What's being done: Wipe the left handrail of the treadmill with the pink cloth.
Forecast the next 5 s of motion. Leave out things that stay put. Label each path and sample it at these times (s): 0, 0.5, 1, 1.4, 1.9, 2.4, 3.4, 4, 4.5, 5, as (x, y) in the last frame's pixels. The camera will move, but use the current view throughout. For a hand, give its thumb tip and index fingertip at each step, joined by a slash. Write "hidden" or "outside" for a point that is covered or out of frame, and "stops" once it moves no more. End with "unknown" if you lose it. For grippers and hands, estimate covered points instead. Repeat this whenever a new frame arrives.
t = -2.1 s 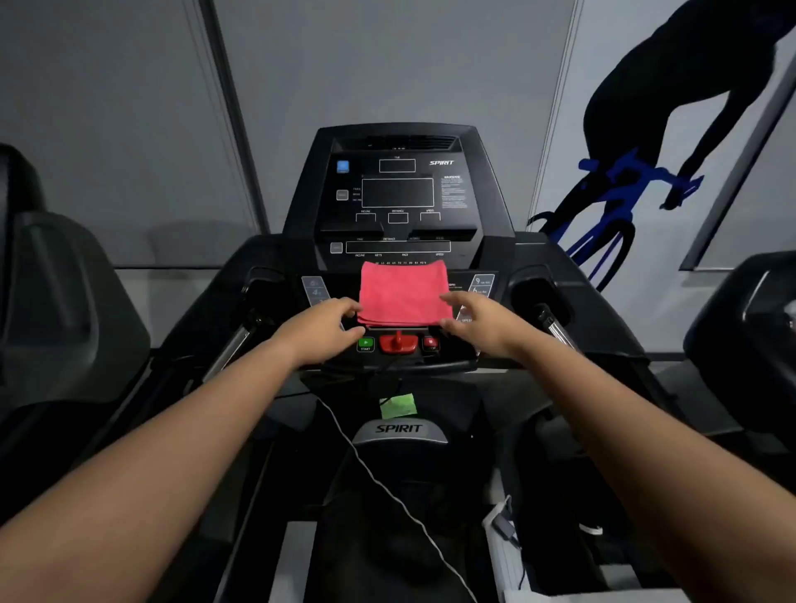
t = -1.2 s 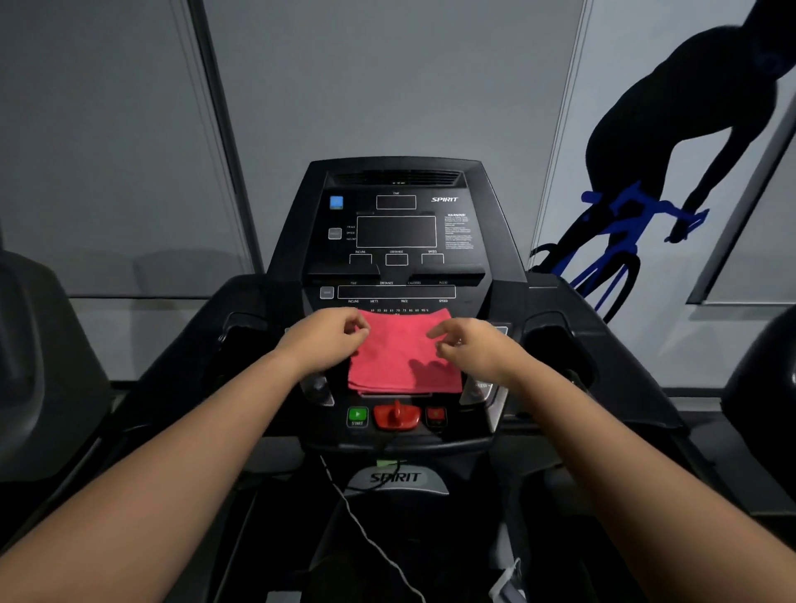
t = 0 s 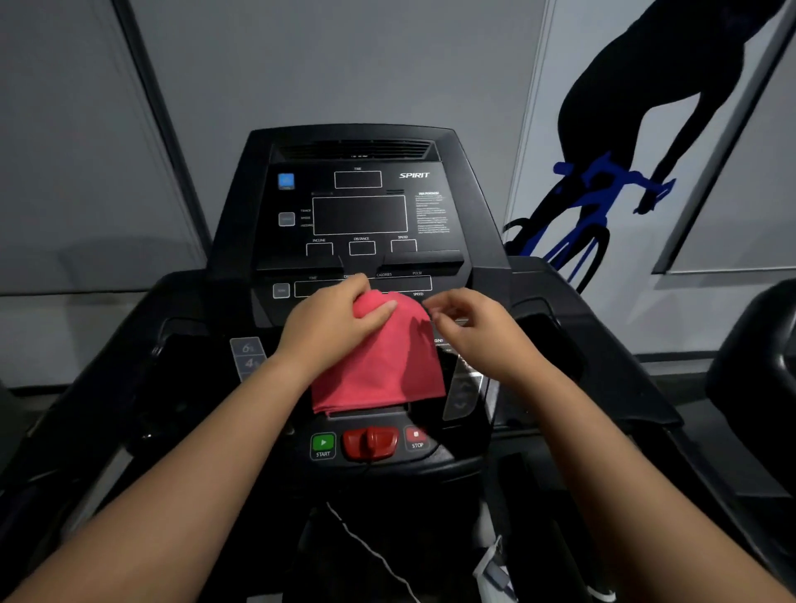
pink cloth: (383, 357) (366, 407) outside outside outside outside outside hidden hidden outside
left hand: (393, 299)/(364, 306) (388, 330)/(348, 357) (255, 583)/outside outside outside outside unknown
right hand: (430, 311)/(417, 303) (330, 432)/(337, 352) outside outside outside outside outside unknown

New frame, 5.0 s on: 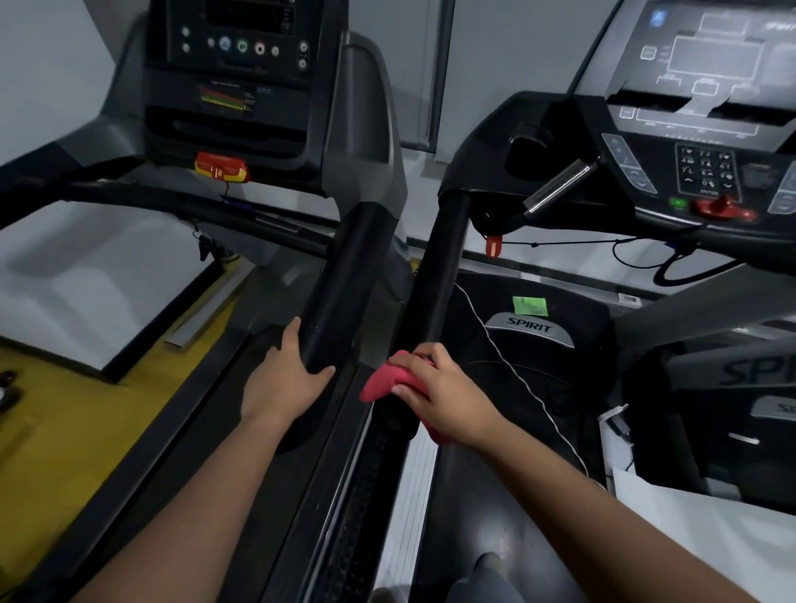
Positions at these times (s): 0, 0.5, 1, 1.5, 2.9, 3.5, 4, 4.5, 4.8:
pink cloth: (398, 387) (393, 406) (386, 409) (405, 413) (413, 403) (385, 403) (403, 404) (416, 397) (374, 400)
left hand: (332, 365)/(291, 315) (329, 364)/(286, 321) (326, 363)/(286, 324) (326, 364)/(285, 325) (320, 377)/(283, 366) stops
right hand: (391, 386)/(389, 355) (382, 410)/(386, 384) (368, 427)/(364, 403) (349, 418)/(356, 410) (370, 439)/(370, 426) (372, 430)/(362, 419) (352, 438)/(345, 417) (351, 412)/(353, 392) (369, 415)/(361, 406)

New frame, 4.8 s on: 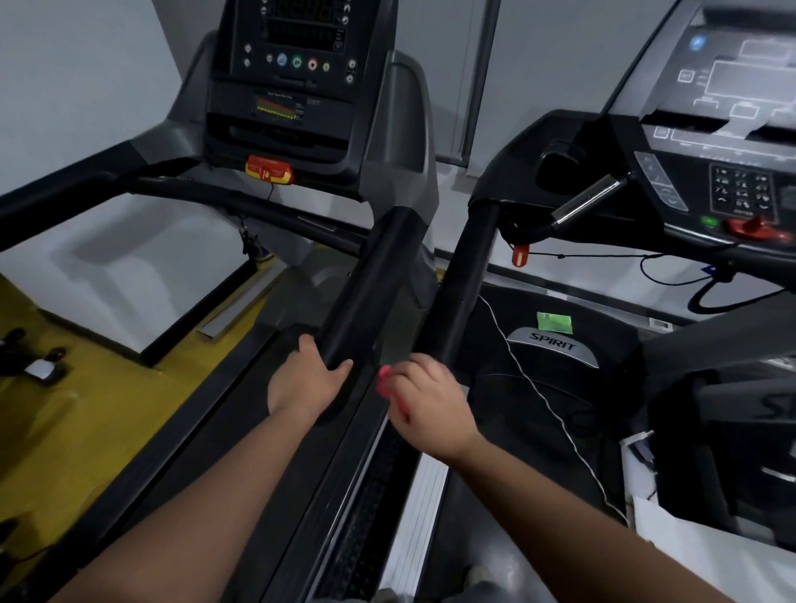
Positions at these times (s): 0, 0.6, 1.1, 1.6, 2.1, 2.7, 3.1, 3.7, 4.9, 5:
pink cloth: (398, 384) (439, 390) (407, 435) (399, 444) (449, 411) (438, 377) (422, 376) (424, 380) (410, 385) (430, 383)
right hand: (393, 397)/(386, 389) (441, 388)/(439, 377) (437, 393)/(420, 385) (432, 385)/(410, 390) (442, 376)/(451, 378) (386, 402)/(369, 390) (393, 409)/(384, 372) (376, 409)/(372, 388) (397, 377)/(404, 371) (385, 385)/(397, 370)

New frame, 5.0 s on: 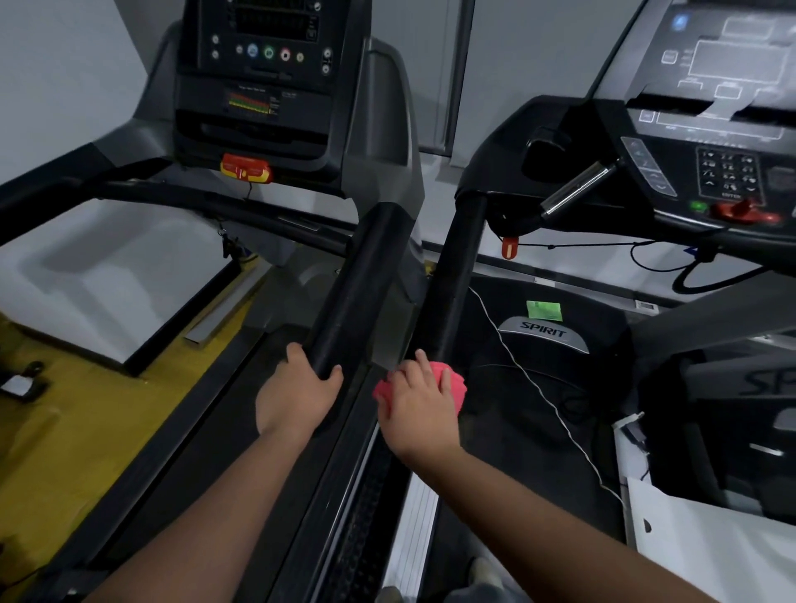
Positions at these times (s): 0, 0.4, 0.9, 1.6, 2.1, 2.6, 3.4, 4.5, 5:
pink cloth: (425, 387) (419, 395) (416, 434) (417, 442) (439, 427) (445, 386) (437, 377) (424, 372) (423, 381)
left hand: (334, 362)/(300, 355) (337, 363)/(302, 355) (336, 363)/(297, 354) (337, 361)/(297, 350) (336, 362)/(298, 356) (336, 364)/(298, 356) (336, 361)/(299, 353) (346, 346)/(306, 341) (346, 347)/(306, 342)
right hand: (379, 392)/(390, 375) (418, 391)/(417, 382) (438, 398)/(417, 388) (418, 390)/(393, 401) (440, 382)/(440, 394) (382, 389)/(383, 373) (376, 383)/(373, 373) (375, 396)/(378, 380) (363, 390)/(367, 382)

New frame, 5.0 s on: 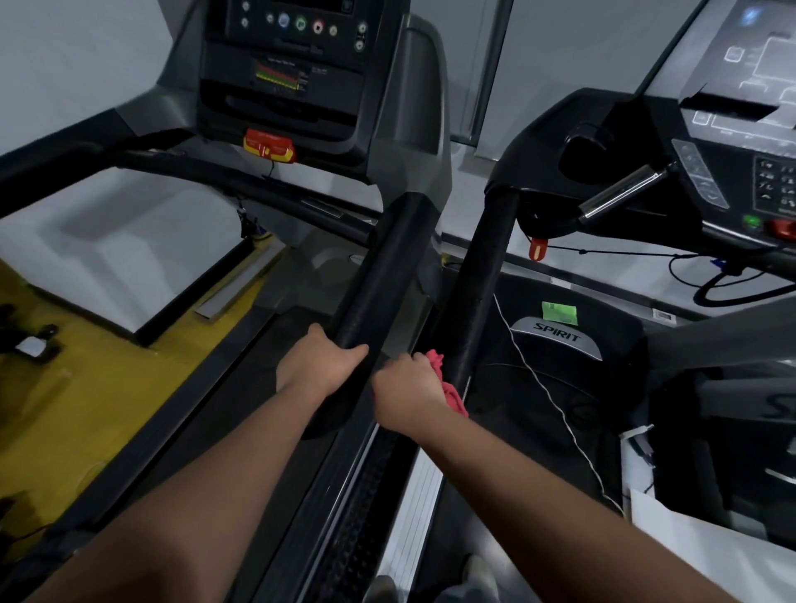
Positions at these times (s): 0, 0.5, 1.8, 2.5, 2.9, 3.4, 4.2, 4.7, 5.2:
pink cloth: (443, 385) (449, 385) (435, 449) (412, 425) (460, 437) (456, 387) (440, 368) (443, 364) (450, 374)
right hand: (380, 389)/(384, 381) (407, 397)/(413, 382) (438, 406)/(427, 412) (419, 361)/(397, 374) (472, 367)/(456, 375) (403, 408)/(412, 394) (395, 372)/(398, 356) (427, 371)/(418, 359) (406, 363)/(409, 347)

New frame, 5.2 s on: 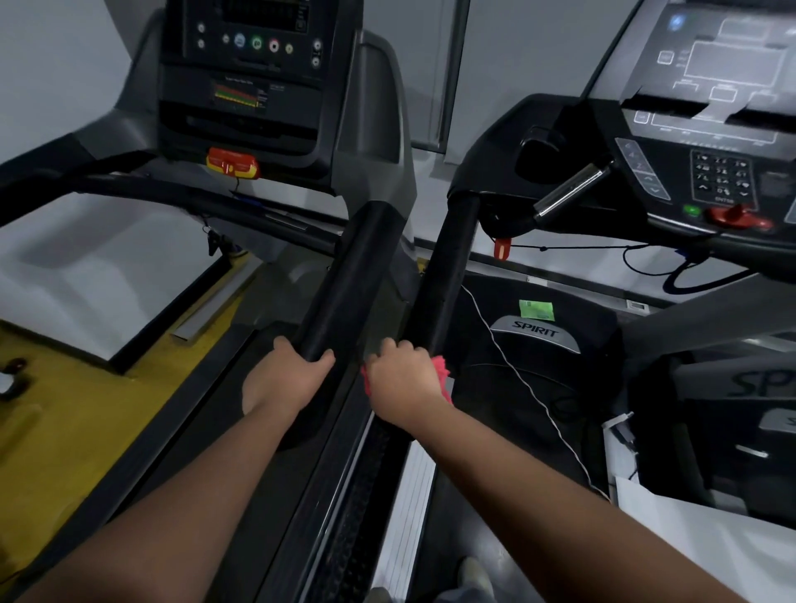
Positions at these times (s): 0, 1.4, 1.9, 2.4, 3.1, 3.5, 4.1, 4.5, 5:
pink cloth: (417, 375) (417, 382) (411, 383) (435, 383) (447, 395) (435, 404) (412, 387) (413, 400) (418, 439)
right hand: (372, 368)/(376, 352) (377, 369)/(385, 362) (401, 385)/(396, 374) (370, 363)/(375, 350) (439, 373)/(433, 370) (436, 369)/(432, 373) (399, 383)/(393, 372) (397, 400)/(393, 387) (436, 382)/(424, 372)

